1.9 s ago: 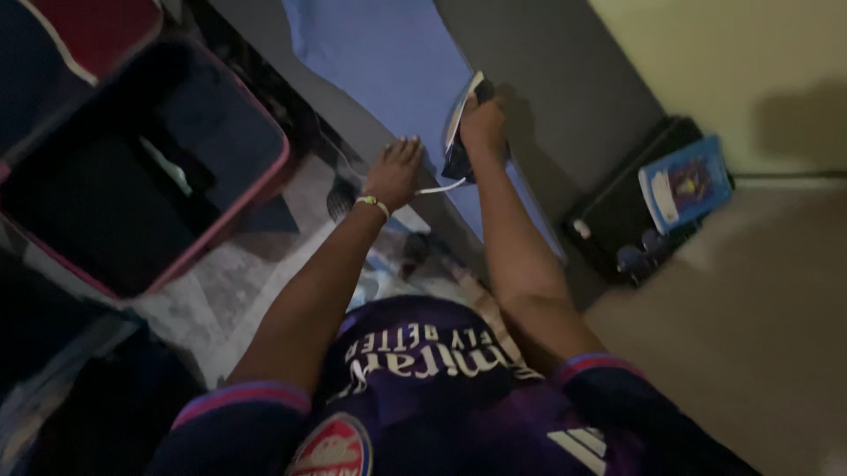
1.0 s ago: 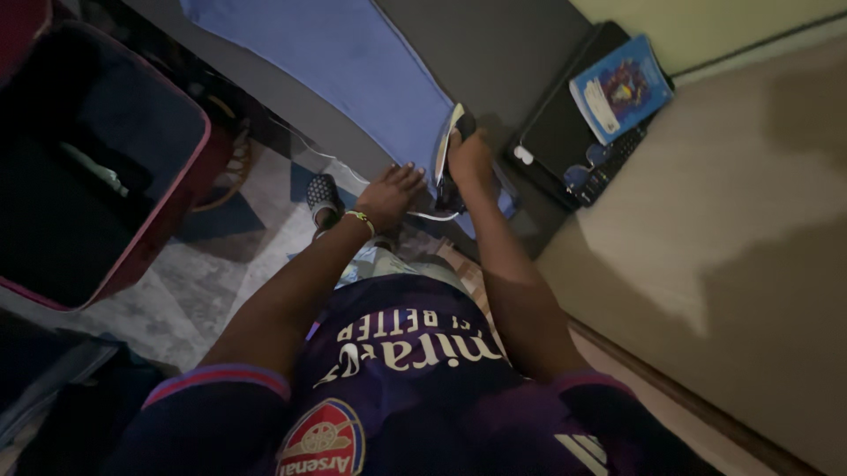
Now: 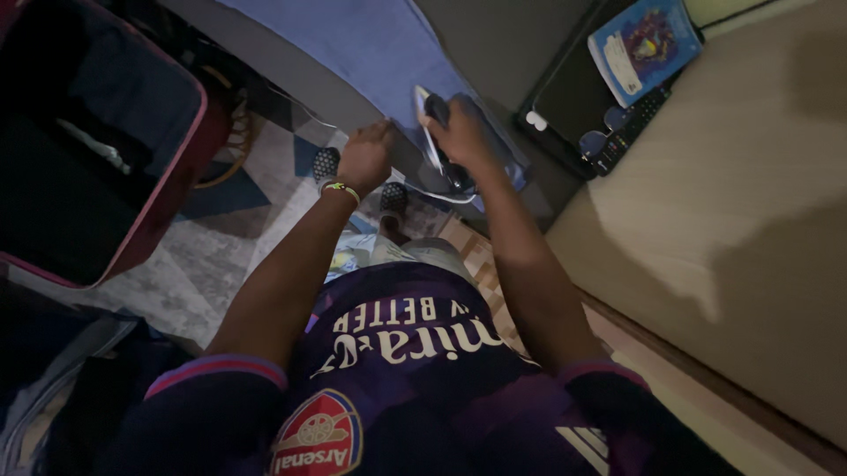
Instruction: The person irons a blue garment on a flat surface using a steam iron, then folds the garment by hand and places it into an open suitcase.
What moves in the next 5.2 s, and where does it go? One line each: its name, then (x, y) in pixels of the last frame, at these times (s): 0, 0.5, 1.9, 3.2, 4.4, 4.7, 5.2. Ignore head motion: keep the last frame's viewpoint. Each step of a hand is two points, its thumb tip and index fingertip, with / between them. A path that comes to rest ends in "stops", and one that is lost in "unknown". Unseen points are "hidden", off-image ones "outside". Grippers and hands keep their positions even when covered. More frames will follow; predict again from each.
black and silver steam iron: (439, 138) (466, 154) (365, 97) outside outside outside outside
left hand: (383, 154)/(392, 128) (407, 174)/(427, 134) (318, 124)/(312, 78) (238, 16)/outside outside outside outside
right hand: (419, 117)/(445, 104) (457, 136)/(481, 123) (341, 68)/(362, 63) outside outside outside outside

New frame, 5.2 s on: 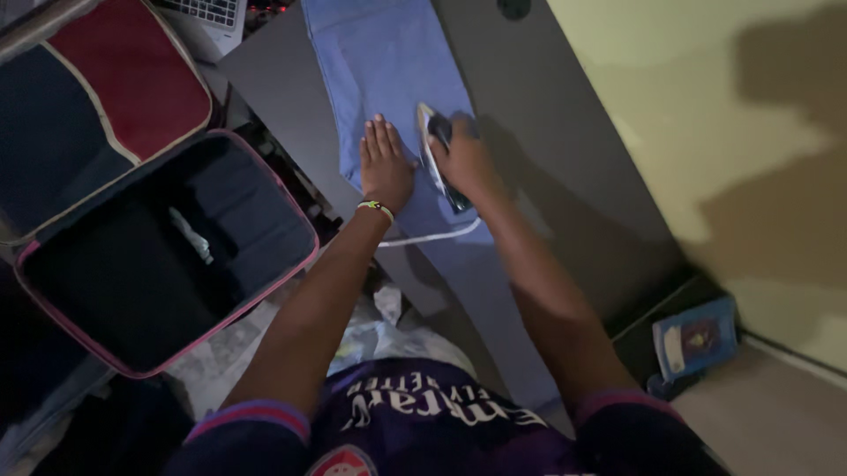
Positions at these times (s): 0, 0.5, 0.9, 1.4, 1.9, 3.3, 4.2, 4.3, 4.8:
black and silver steam iron: (442, 157) (488, 222) (505, 284) (528, 327) (533, 378) (513, 378) (530, 384) (523, 376) (500, 330)
left hand: (414, 163)/(385, 123) (441, 270)/(439, 232) (441, 310)/(444, 269) (484, 367)/(495, 351) (482, 392)/(499, 372) (462, 370)/(460, 331) (462, 392)/(481, 363) (454, 385)/(474, 356) (436, 346)/(435, 319)
right hand: (434, 139)/(457, 121) (486, 198)/(509, 197) (505, 267)/(526, 265) (529, 305)/(547, 302) (534, 359)/(558, 358) (500, 363)/(515, 349) (526, 372)/(537, 365) (512, 353)/(532, 341) (495, 310)/(511, 305)

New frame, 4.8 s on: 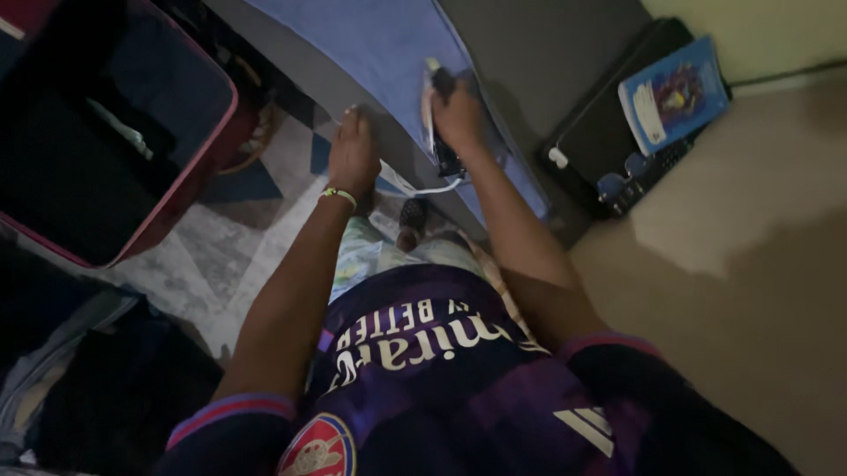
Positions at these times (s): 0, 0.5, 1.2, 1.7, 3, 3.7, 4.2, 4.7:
black and silver steam iron: (441, 118) (408, 95) (474, 141) (497, 190) (481, 146) (469, 79) (472, 123) (493, 198)
left hand: (371, 143)/(364, 110) (375, 127)/(366, 86) (434, 176)/(452, 149) (442, 195)/(449, 159) (446, 167)/(449, 160) (433, 141)/(432, 105) (445, 166)/(449, 128) (455, 209)/(457, 178)
right hand: (431, 90)/(450, 87) (392, 68)/(416, 60) (470, 115)/(495, 110) (495, 168)/(518, 170) (482, 123)/(501, 122) (467, 47)/(488, 49) (468, 100)/(488, 101) (490, 175)/(513, 175)

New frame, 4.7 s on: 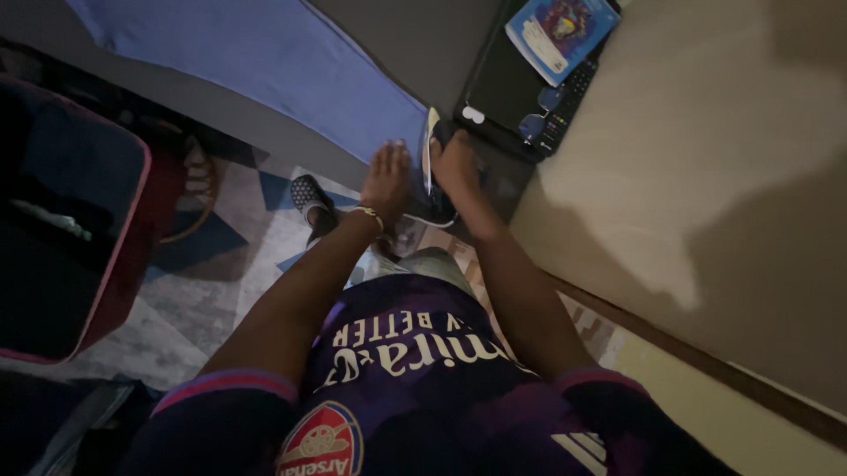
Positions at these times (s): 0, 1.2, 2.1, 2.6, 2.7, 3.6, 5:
black and silver steam iron: (439, 164) (332, 81) (315, 41) outside outside outside outside
left hand: (404, 180)/(402, 148) (290, 121)/(294, 89) (271, 55)/(274, 37) (258, 40)/outside (257, 36)/outside outside outside
right hand: (433, 140)/(456, 140) (313, 53)/(339, 47) (312, 5)/(339, 25) outside outside outside outside

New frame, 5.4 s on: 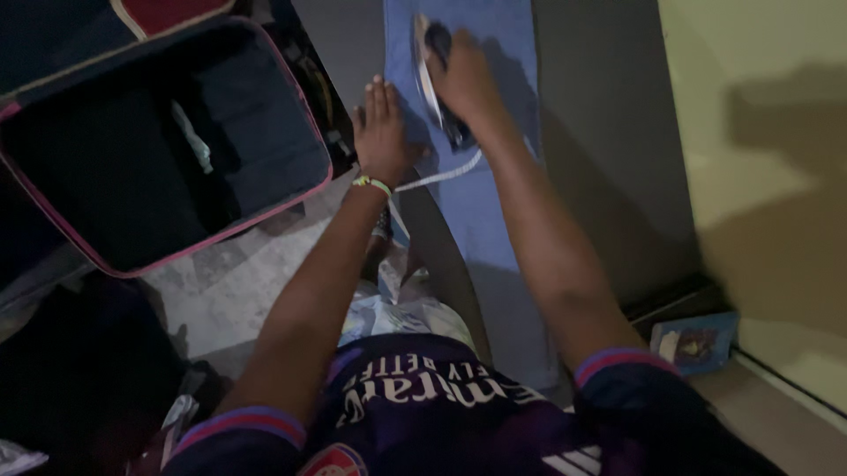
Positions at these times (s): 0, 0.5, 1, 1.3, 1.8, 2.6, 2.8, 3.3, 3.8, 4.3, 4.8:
black and silver steam iron: (441, 82) (421, 62) (419, 50) (426, 81) (421, 61) (445, 18) (454, 22) (473, 34) (486, 14) (521, 128) (508, 225)
left hand: (424, 156)/(385, 83) (429, 145)/(378, 84) (425, 146)/(370, 81) (427, 156)/(373, 87) (420, 110)/(406, 65) (416, 84)/outside (417, 84)/outside (424, 62)/outside (430, 77)/outside (466, 154)/(483, 120) (453, 250)/(474, 226)
right hand: (427, 49)/(452, 39) (414, 22)/(439, 18) (410, 7)/(439, 6) (411, 56)/(435, 41) (412, 42)/(435, 29) outside outside outside/(503, 4) outside (524, 104)/(549, 104) (513, 205)/(536, 205)

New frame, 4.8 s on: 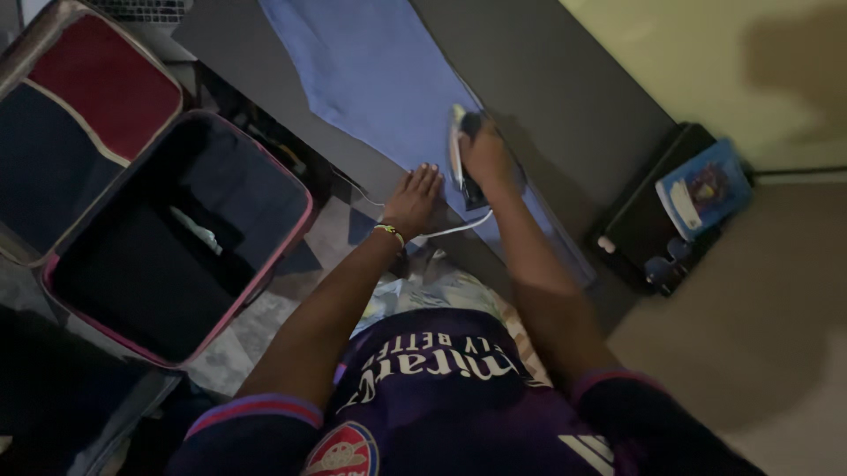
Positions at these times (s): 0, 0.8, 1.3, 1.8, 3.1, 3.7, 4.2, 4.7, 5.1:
black and silver steam iron: (467, 157) (515, 267) (525, 295) (513, 290) (536, 254) (517, 285) (497, 270) (485, 239) (490, 267)
left hand: (427, 203)/(437, 173) (482, 294)/(496, 270) (475, 360)/(499, 311) (460, 294)/(455, 263) (504, 299)/(508, 272) (460, 321)/(478, 293) (452, 319)/(462, 299) (429, 288)/(430, 260) (420, 277)/(426, 248)
right hand: (463, 135)/(486, 128) (512, 247)/(535, 239) (525, 277)/(549, 274) (504, 277)/(524, 265) (532, 237)/(559, 229) (505, 271)/(521, 260) (487, 250)/(502, 242) (478, 214)/(494, 210) (473, 252)/(490, 245)

